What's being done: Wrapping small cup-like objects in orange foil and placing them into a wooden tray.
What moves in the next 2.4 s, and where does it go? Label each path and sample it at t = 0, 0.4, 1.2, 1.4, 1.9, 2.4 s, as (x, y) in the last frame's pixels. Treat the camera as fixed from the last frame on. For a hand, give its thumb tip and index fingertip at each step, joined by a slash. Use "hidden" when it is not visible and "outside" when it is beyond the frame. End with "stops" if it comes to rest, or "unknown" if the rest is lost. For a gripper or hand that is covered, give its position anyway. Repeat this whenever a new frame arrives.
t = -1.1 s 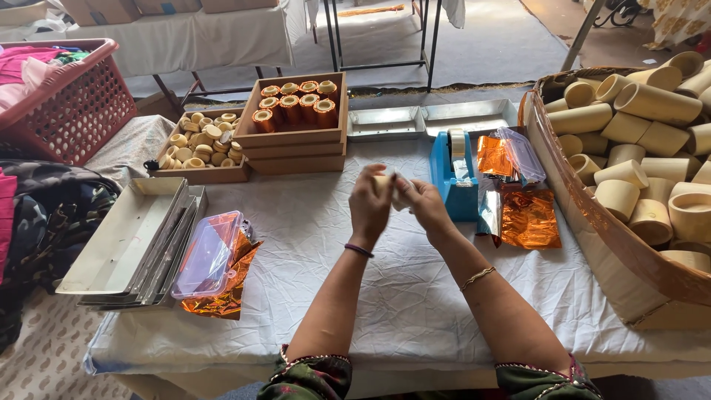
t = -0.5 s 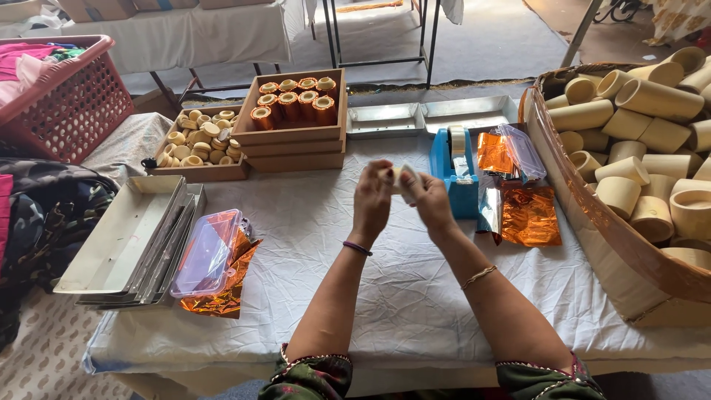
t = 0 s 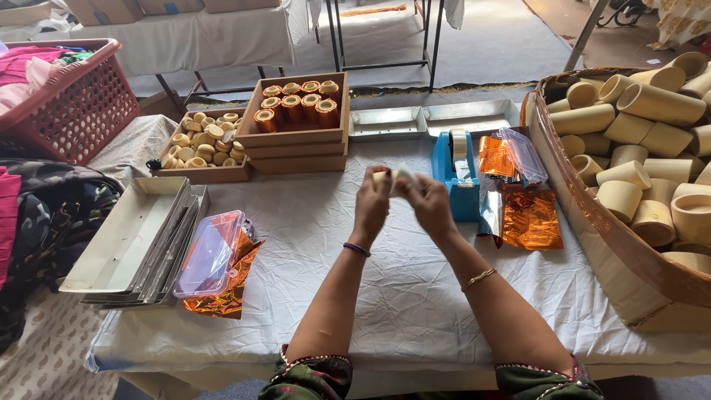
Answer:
piece of white sandpaper: (402, 180) (400, 185) (420, 176) (395, 184) (390, 186) (396, 186)
left hand: (382, 171)/(391, 181) (376, 167)/(392, 192) (395, 175)/(388, 163) (370, 170)/(381, 182) (373, 165)/(381, 175) (377, 170)/(387, 182)
right hand: (396, 185)/(398, 187) (389, 187)/(401, 194) (410, 174)/(405, 182) (387, 191)/(395, 191) stops

